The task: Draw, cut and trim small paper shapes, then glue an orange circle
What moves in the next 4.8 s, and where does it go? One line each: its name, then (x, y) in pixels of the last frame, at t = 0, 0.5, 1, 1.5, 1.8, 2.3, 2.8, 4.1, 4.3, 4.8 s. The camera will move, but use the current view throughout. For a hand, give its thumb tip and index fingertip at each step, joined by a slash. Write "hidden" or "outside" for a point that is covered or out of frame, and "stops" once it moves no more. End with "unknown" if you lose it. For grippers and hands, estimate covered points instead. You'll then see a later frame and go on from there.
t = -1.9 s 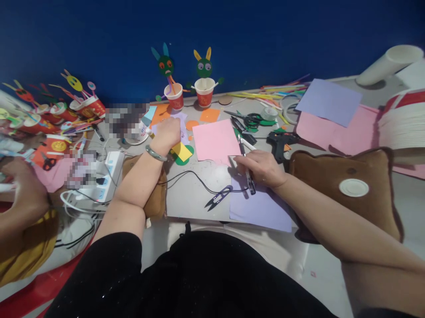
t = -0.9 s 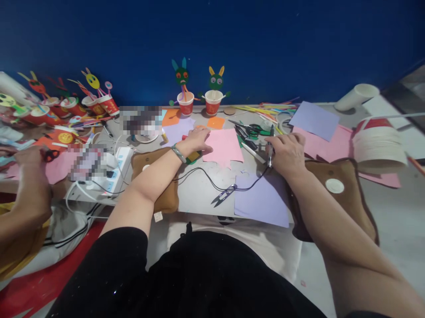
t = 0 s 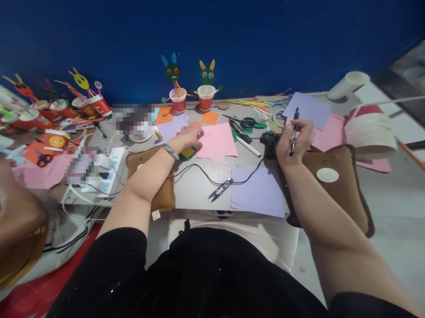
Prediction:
black pen: (294, 133) (291, 132) (288, 133) (285, 134) (282, 135) (279, 140) stops
left hand: (195, 146)/(196, 140) (193, 145)/(195, 140) (190, 138)/(195, 138) (191, 137)/(194, 138) (191, 137)/(194, 138) (191, 137)/(194, 139) (183, 129)/(187, 126) (178, 150)/(187, 145) (178, 150)/(187, 144) (177, 149)/(184, 147)
right hand: (285, 125)/(286, 122) (281, 124)/(273, 125) (277, 126)/(275, 130) (273, 126)/(273, 129) (270, 128)/(270, 132) (267, 129)/(267, 132) (266, 131)/(267, 134) stops

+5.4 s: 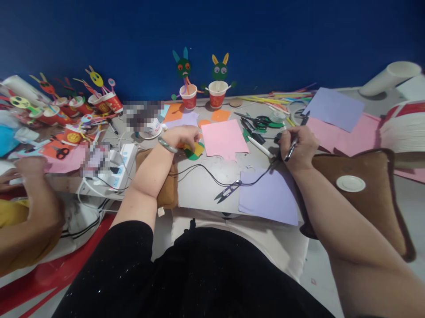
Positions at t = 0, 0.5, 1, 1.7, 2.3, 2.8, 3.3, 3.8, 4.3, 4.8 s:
black pen: (296, 139) (294, 140) (294, 140) (293, 144) (292, 144) (292, 146) (308, 155) (288, 223) (275, 224) (272, 220)
purple paper sheet: (268, 196) (268, 196) (268, 196) (268, 196) (268, 196) (268, 196) (268, 196) (264, 193) (266, 192) (261, 189)
small yellow paper rectangle: (197, 148) (209, 136) (211, 147) stops
left hand: (188, 148)/(189, 146) (202, 138)/(201, 139) (203, 142)/(208, 141) (178, 135)/(185, 136) (183, 119)/(192, 118) (205, 147)/(207, 145) (213, 152)/(216, 152) (204, 134)/(212, 135) (214, 150)/(213, 153) (205, 134)/(212, 132)
right hand: (280, 133)/(282, 135) (280, 132)/(281, 135) (280, 132)/(281, 135) (280, 132)/(279, 133) (279, 131)/(282, 135) (279, 131)/(281, 135) (282, 144)/(281, 146) (264, 215)/(267, 211) (265, 216)/(255, 212) (261, 212)/(248, 204)

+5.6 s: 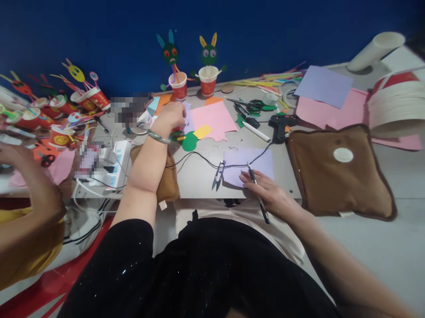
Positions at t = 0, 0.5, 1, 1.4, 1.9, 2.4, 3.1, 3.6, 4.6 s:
black pen: (258, 193) (260, 191) (274, 179) (272, 143) (267, 146) (260, 145) (264, 142) (265, 141) (258, 146)
purple paper sheet: (247, 166) (246, 168) (245, 170) (251, 174) (251, 174) (251, 174) (251, 171) (255, 173) (258, 176)
small red paper circle: hidden hidden (236, 140) (243, 147) (244, 151) (242, 149) (245, 144) (245, 143) (241, 149)
left hand: (176, 122)/(180, 117) (181, 127)/(185, 124) (233, 147)/(234, 138) (237, 149)/(242, 145) (234, 147)/(240, 144) (239, 172)/(236, 174) (242, 177)/(237, 162) (243, 180)/(236, 161) (246, 180)/(237, 169)
right hand: (249, 188)/(234, 182) (247, 188)/(241, 186) (256, 178)/(248, 173) (251, 140)/(252, 139) (247, 146)/(246, 143) (241, 149)/(239, 149) (244, 145)/(244, 141) (245, 144)/(245, 141) (240, 152)/(238, 149)

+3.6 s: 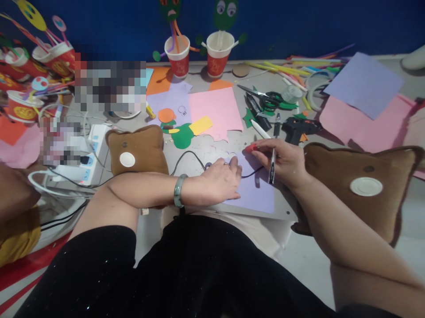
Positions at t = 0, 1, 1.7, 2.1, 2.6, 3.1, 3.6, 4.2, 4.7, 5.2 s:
black pen: (274, 152) (263, 155) (261, 156) (261, 155) (261, 156) (265, 154) (264, 153) (266, 152) stops
small red paper circle: (249, 149) (242, 155) stops
left hand: (237, 192)/(234, 166) (241, 193)/(233, 176) (239, 191)/(234, 175) (239, 189)/(235, 176) (241, 190)/(239, 173) (242, 190)/(235, 174) (241, 185)/(233, 175) (239, 179)/(234, 179) stops
right hand: (249, 150)/(249, 147) (241, 159)/(239, 155) (240, 158)/(237, 155) (239, 158)/(237, 154) (240, 159)/(238, 154) (249, 156)/(242, 152) (242, 159)/(241, 153) (243, 159)/(242, 155) (243, 158)/(246, 154) (243, 157)/(247, 155)

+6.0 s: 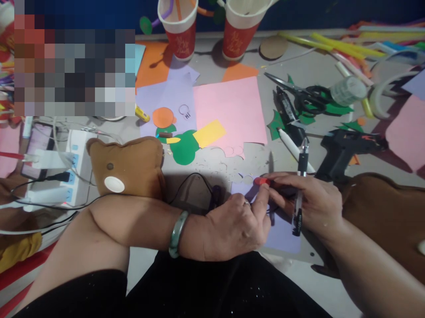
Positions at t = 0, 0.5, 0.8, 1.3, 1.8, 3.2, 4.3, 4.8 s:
black pen: (301, 186) (300, 188) (299, 189) (301, 184) (378, 218) (266, 143) (305, 144) (322, 152)
left hand: (255, 214)/(248, 205) (254, 211)/(247, 206) (253, 212)/(245, 206) (248, 207)/(245, 201) (252, 213)/(251, 200) (251, 214)/(251, 199) (256, 222)/(263, 198) (254, 223)/(263, 198)
right hand: (260, 185)/(268, 184) (262, 183)/(266, 183) (261, 183)/(265, 183) (273, 185)/(266, 178) (335, 185)/(303, 158) (241, 168)/(250, 169) (257, 162)/(267, 161) (265, 162)/(277, 166)

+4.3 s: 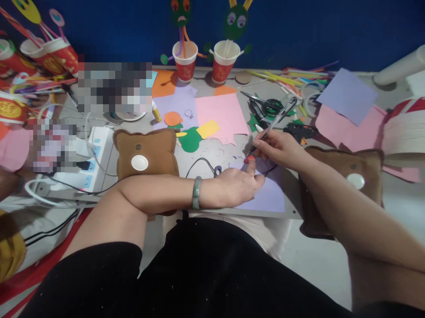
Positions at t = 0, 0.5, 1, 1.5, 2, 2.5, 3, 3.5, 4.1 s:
black pen: (272, 126) (282, 130) (303, 157) (288, 183) (267, 193) (259, 193) (271, 192) stops
left hand: (251, 192)/(254, 175) (250, 193)/(253, 175) (242, 175)/(250, 171) (239, 169)/(247, 162) stops
right hand: (246, 142)/(252, 143) (251, 142)/(259, 146) (259, 153)/(266, 160) (256, 166)/(259, 171) (249, 176)/(246, 178) (251, 175)/(243, 179) (253, 175)/(250, 178) stops

